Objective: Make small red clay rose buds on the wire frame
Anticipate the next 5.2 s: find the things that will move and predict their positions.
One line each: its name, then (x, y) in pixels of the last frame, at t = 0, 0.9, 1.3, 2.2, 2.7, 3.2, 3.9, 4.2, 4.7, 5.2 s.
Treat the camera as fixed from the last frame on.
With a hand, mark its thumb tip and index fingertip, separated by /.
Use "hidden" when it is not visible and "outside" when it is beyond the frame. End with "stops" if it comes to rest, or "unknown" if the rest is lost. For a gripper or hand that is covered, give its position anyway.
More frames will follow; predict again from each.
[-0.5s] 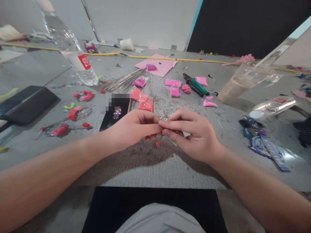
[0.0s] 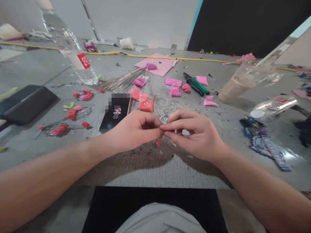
small red clay petal: (161, 129) (168, 122) (170, 118) (164, 125) (165, 122) (167, 120) (169, 119) (163, 130) (163, 130) (163, 136)
left hand: (163, 133)/(161, 139) (157, 123)/(157, 126) (147, 125)/(152, 123) (162, 125)/(159, 131) (165, 129)/(161, 133) (150, 119)/(149, 122) (158, 144)/(161, 143) (162, 135)/(161, 137) (165, 131)/(165, 136) (163, 139)/(161, 142)
right hand: (167, 133)/(160, 133) (169, 128)/(169, 121) (172, 117)/(169, 117) (166, 128)/(164, 128) (175, 127)/(176, 131) (167, 123)/(166, 124) (169, 118)/(170, 119) (163, 130)/(166, 132) (170, 134)/(162, 134) (165, 139)/(165, 139)

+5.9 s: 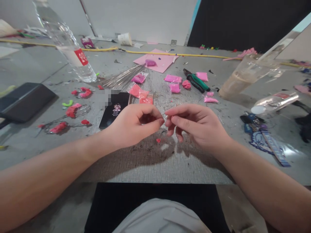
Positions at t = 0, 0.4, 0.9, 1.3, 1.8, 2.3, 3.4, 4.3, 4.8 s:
small red clay petal: (168, 117) (166, 122) (164, 128) (163, 133) (162, 130) (163, 132) hidden (165, 130) (164, 128)
left hand: (163, 123)/(161, 127) (163, 124)/(161, 130) (165, 130)/(163, 135) (163, 134)/(161, 139) (162, 130)/(162, 136) (163, 134)/(161, 138) (165, 124)/(161, 129) (165, 129)/(160, 136) (164, 133)/(159, 139)
right hand: (169, 121)/(166, 117) (168, 124)/(170, 125) (170, 124)/(167, 123) (165, 134)/(166, 136) (166, 132)/(163, 131) (165, 135)/(164, 134) (171, 119)/(169, 120) (169, 131)/(160, 130) (166, 132)/(162, 131)

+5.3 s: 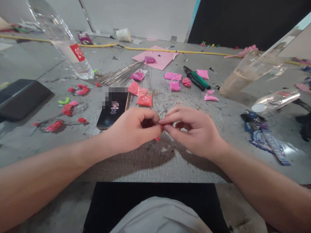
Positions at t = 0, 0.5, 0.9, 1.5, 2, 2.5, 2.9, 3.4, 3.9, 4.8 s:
red clay rose bud: (157, 139) (157, 139) (157, 139) (157, 139) (157, 139) (157, 139) (157, 139) (157, 139) (158, 139) (165, 114)
small red clay petal: (162, 126) hidden hidden hidden hidden (163, 130) (162, 132) (167, 123) (173, 115) (180, 114)
left hand: (161, 130)/(157, 136) (163, 131)/(160, 137) (162, 130)/(160, 135) (165, 129)/(158, 137) (164, 131)/(162, 138) (163, 134)/(161, 138) (161, 136)/(159, 139) (164, 130)/(160, 133) (155, 141)/(159, 142) (168, 120)/(169, 118)
right hand: (166, 128)/(161, 128) (171, 126)/(173, 131) (166, 126)/(170, 130) (166, 129)/(164, 130) (169, 133)/(161, 133) (169, 133)/(163, 134) (166, 135)/(163, 135) (168, 129)/(169, 120) (173, 115)/(173, 115) (178, 115)/(178, 117)

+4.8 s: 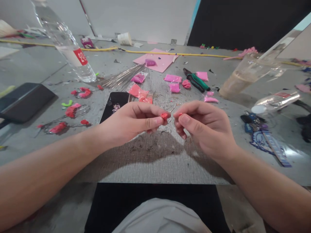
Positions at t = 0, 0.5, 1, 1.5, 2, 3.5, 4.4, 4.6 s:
red clay rose bud: (165, 116) (166, 120) (164, 121) (164, 124) (164, 126) (165, 129) (162, 129) (160, 138)
small red clay petal: (179, 116) (174, 126) (172, 128) (170, 130) (168, 129) hidden hidden hidden
left hand: (168, 122)/(169, 120) (168, 124)/(171, 124) (166, 130)/(166, 121) (165, 135)/(163, 125) (166, 136)/(163, 127) (165, 140)/(167, 129) (161, 139)/(170, 131) (158, 143)/(163, 142)
right hand: (177, 117)/(177, 119) (175, 129)/(174, 131) (172, 132)/(171, 130) (169, 133)/(169, 131) (167, 134)/(167, 133) (165, 135)/(171, 136) (163, 139)/(169, 136) (171, 120)/(175, 124)

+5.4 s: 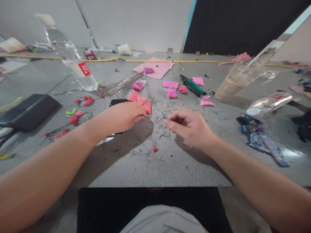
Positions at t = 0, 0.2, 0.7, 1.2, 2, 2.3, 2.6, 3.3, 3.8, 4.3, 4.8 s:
small red clay petal: hidden hidden (160, 121) (161, 128) hidden hidden hidden (158, 134) (159, 132) (160, 138) (166, 125)
left hand: (144, 117)/(144, 120) (146, 122)/(145, 123) (159, 123)/(158, 124) (162, 129)/(160, 129) (159, 130)/(160, 130) (153, 129)/(155, 131) (151, 128)/(152, 130) (164, 134)/(160, 139) (161, 133)/(159, 139) (157, 137)/(154, 144) (150, 139)/(160, 141)
right hand: (165, 122)/(168, 128) (163, 124)/(167, 130) (164, 125)/(162, 125) (164, 130)/(164, 133) (173, 121)/(177, 130) (165, 129)/(166, 131) (162, 130)/(167, 132) (161, 134)/(157, 135) (164, 133)/(157, 133) (161, 140)/(161, 137) (167, 130)/(168, 123)

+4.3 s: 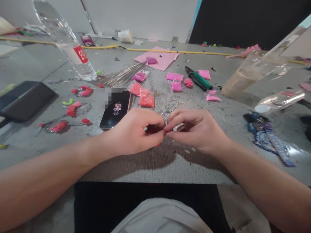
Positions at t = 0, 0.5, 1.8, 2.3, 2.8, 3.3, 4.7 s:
red clay rose bud: (156, 145) (156, 145) (168, 121) (168, 126) (168, 129) (168, 130) (164, 137)
small red clay petal: (165, 133) (172, 119) (179, 127) (174, 132) (172, 131) hidden hidden
left hand: (161, 132)/(158, 139) (153, 133)/(163, 136) (166, 131)/(171, 122) (167, 139)/(172, 126) (167, 141)/(167, 130) (166, 143)/(169, 132) (160, 140)/(167, 142)
right hand: (166, 136)/(166, 132) (173, 125)/(174, 118) (176, 129)/(180, 129) (172, 135)/(174, 134) (172, 135)/(173, 136) (170, 134)/(172, 135) (183, 117)/(184, 115)

